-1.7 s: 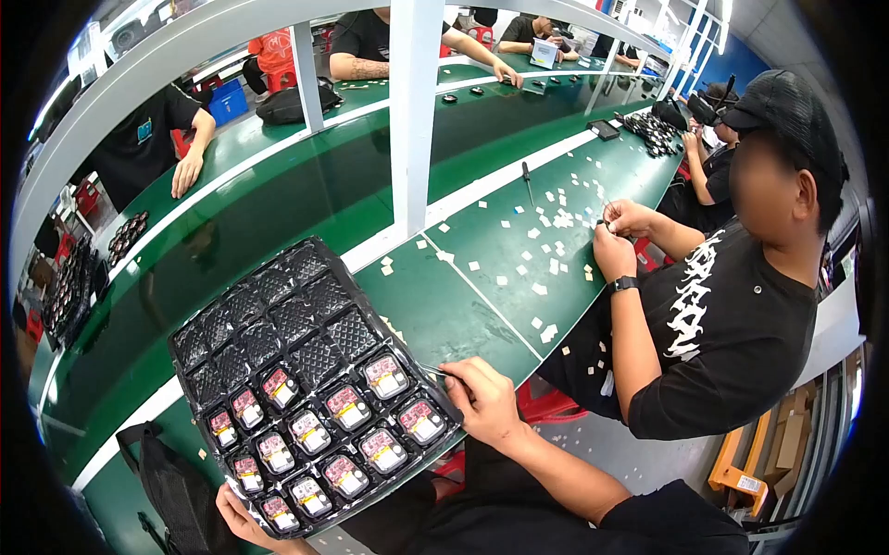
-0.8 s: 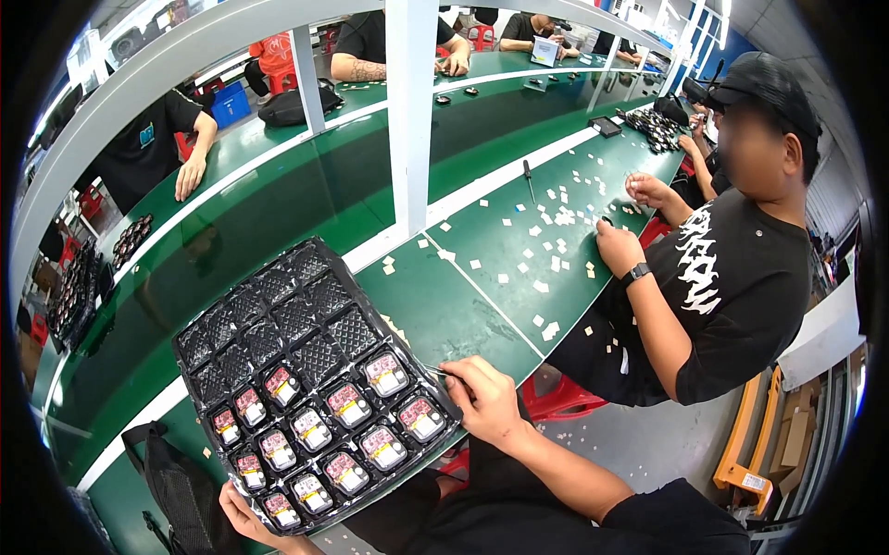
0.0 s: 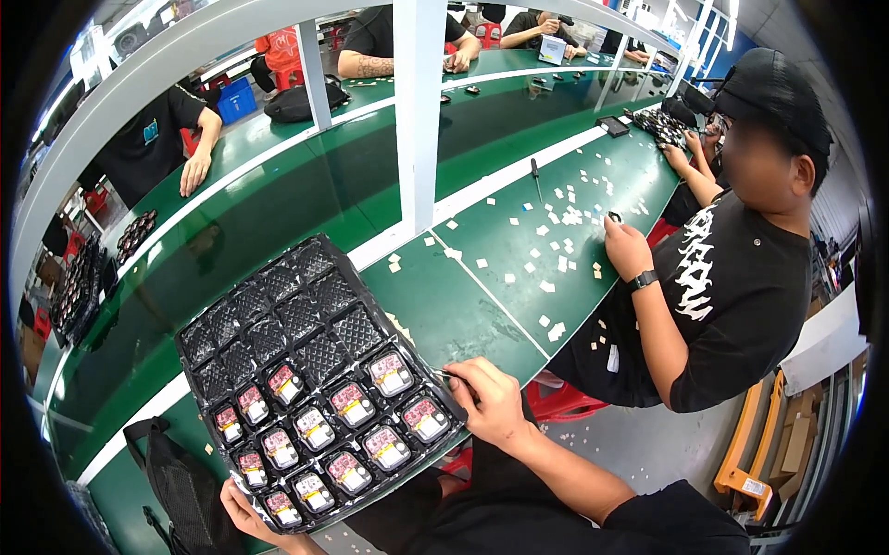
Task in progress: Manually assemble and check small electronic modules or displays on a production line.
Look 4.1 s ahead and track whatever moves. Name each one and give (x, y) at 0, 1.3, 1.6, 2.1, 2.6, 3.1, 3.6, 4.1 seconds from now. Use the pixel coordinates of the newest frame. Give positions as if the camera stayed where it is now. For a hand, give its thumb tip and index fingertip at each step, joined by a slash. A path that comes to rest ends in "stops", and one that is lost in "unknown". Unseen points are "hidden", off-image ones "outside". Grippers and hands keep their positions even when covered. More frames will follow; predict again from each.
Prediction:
metal tweezers: (444, 375) hidden (531, 502) (462, 501) (439, 497) (438, 497) (439, 499) (431, 498)
small black module with red circuit board: hidden (481, 312) (476, 481) (437, 511) stops
left hand: (227, 488)/(239, 482) outside outside/(410, 498) outside/(391, 498) (436, 554)/(395, 498) (439, 553)/(398, 498) (443, 551)/(399, 497) (443, 546)/(392, 496)
right hand: (453, 381)/(448, 369) (477, 333)/(500, 297) (470, 523)/(493, 458) (457, 527)/(456, 483) (452, 495)/(447, 489) (450, 498)/(446, 485) (452, 498)/(446, 486) (446, 498)/(437, 487)

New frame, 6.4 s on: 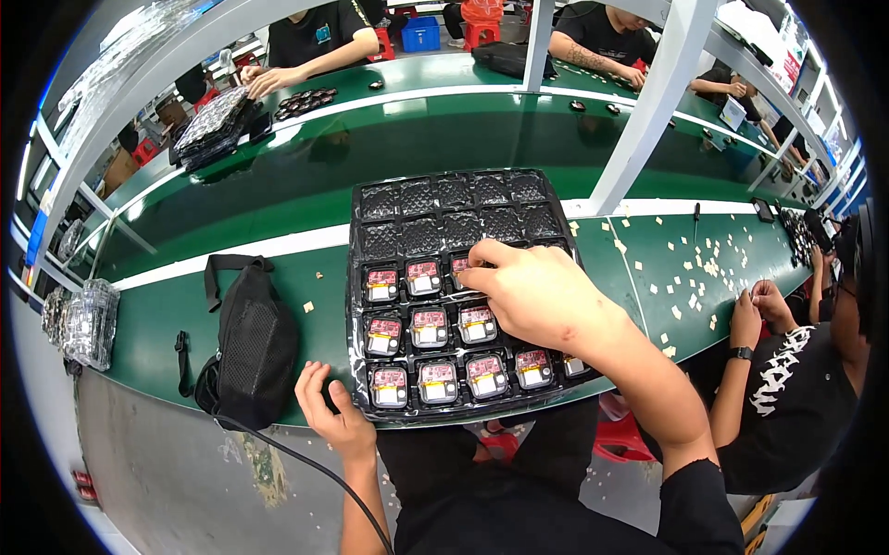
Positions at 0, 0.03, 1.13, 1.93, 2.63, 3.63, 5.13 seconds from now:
metal tweezers: hidden hidden (599, 326) (587, 326) (586, 323) stops
left hand: (333, 379)/(326, 367) (333, 378)/(326, 366) (344, 387)/(328, 365) (339, 392)/(319, 375) (351, 383)/(321, 371) (357, 384)/(322, 372) (345, 384)/(316, 371)
right hand: (495, 294)/(478, 281) (495, 294)/(477, 281) (596, 328)/(593, 311) (590, 329)/(587, 318) stops

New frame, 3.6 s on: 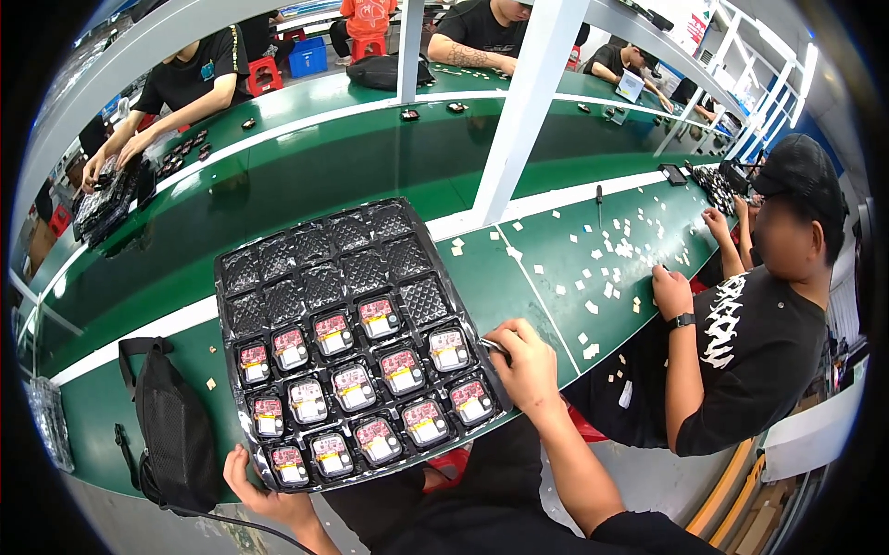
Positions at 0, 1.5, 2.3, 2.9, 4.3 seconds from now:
metal tweezers: (492, 345) (486, 347) hidden hidden (465, 476)
small black module with red circuit board: hidden hidden (511, 296) (513, 301) (449, 497)
left hand: (277, 455)/(242, 450) (266, 457)/(237, 449) (299, 538)/(260, 494) outside/(403, 518) (457, 529)/(430, 466)
right hand: (497, 351)/(490, 339) (492, 351)/(487, 341) (506, 314)/(526, 293) (511, 311)/(531, 277) (497, 477)/(485, 462)

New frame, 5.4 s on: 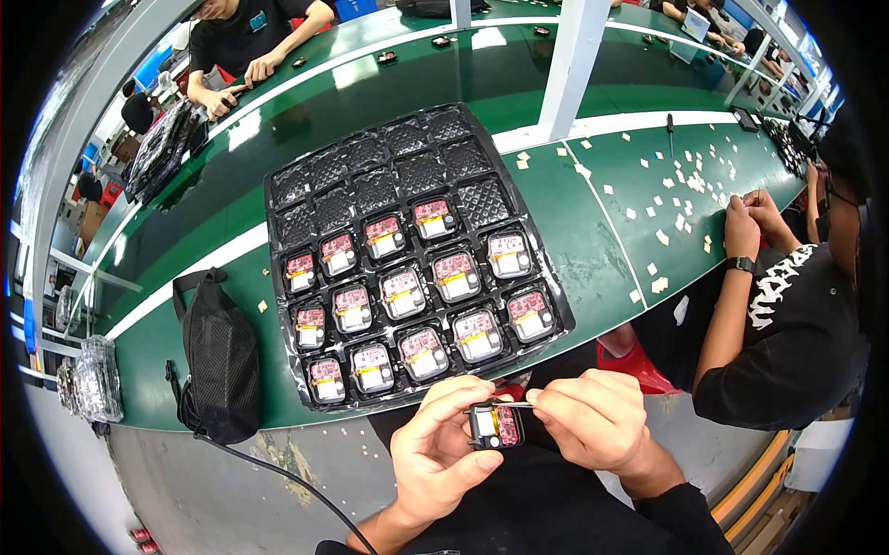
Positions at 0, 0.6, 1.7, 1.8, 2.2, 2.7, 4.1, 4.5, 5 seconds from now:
metal tweezers: (515, 404) (513, 405) (500, 194) (509, 183) (570, 262) (590, 293) hidden (536, 400) (499, 407)
small black module with red circuit board: (495, 426) (497, 428) (482, 204) stops
small black module with red circuit board: hidden hidden hidden hidden hidden hidden (505, 426) (479, 421) (475, 431)
left hand: (503, 461)/(483, 387) (505, 462)/(482, 391) (299, 418)/(266, 388) (273, 402)/(251, 374) (265, 369)/(267, 349) (263, 422)/(243, 385) (498, 472)/(486, 392) (484, 464)/(462, 388) (489, 473)/(459, 393)
right hand: (536, 408)/(535, 393) (543, 404)/(535, 390) (499, 199)/(492, 184) (502, 191)/(494, 176) (556, 261)/(555, 246) (586, 296)/(589, 279) (498, 466)/(539, 418) (507, 449)/(536, 373) (531, 410)/(521, 396)

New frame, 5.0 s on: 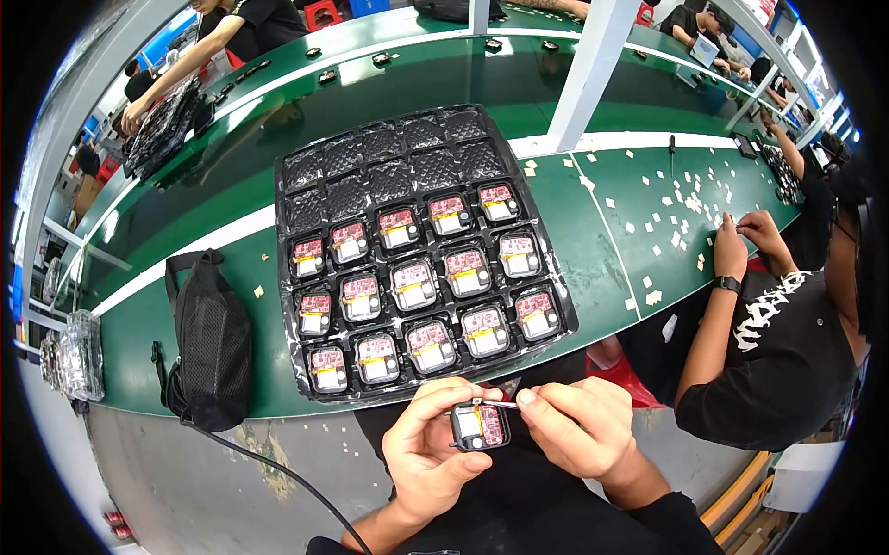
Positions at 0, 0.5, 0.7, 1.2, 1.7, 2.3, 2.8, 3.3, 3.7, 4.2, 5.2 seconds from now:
metal tweezers: (500, 404) (506, 413) (504, 406) (503, 409) (502, 410) (499, 411) (584, 358) (579, 290) (570, 299) (561, 284) (614, 261)
small black module with red circuit board: (479, 426) (483, 429) (485, 426) (483, 428) (481, 430) (486, 433) (434, 443) (301, 228) (304, 211) stops
left hand: (492, 468)/(464, 388) (498, 469)/(474, 391) (502, 466)/(477, 390) (497, 464)/(469, 386) (495, 466)/(467, 386) (502, 466)/(473, 390) (458, 496)/(411, 408) (316, 231)/(293, 223) (326, 233)/(309, 218) (274, 323)/(287, 324) (270, 429)/(238, 370)
right hand: (530, 409)/(524, 394) (524, 418)/(519, 400) (525, 412)/(519, 395) (528, 409)/(520, 396) (524, 412)/(518, 397) (522, 417)/(516, 401) (577, 360)/(582, 340) (580, 300)/(578, 285) (568, 304)/(568, 290) (561, 290)/(559, 284) (609, 269)/(629, 260)

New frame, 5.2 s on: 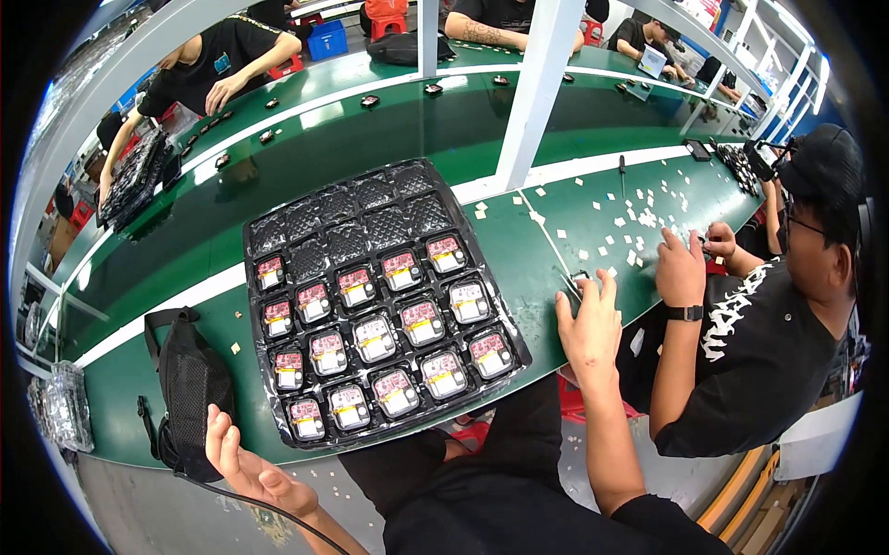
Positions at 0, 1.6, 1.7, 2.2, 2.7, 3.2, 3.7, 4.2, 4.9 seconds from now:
metal tweezers: (569, 289) (460, 433) (458, 432) (468, 440) (454, 436) (455, 435) (459, 435) (459, 431) (452, 433)
small black module with red circuit board: (581, 282) (444, 453) stops
left hand: (259, 475)/(225, 423) (443, 492)/(415, 422) (443, 493)/(414, 422) (437, 492)/(415, 423) (437, 496)/(416, 426) (441, 492)/(415, 425) (445, 490)/(422, 421) (456, 482)/(423, 418) (450, 484)/(413, 422)
right hand: (566, 296)/(584, 285) (493, 438)/(477, 423) (491, 436)/(476, 421) (486, 443)/(481, 427) (480, 435)/(471, 426) stops

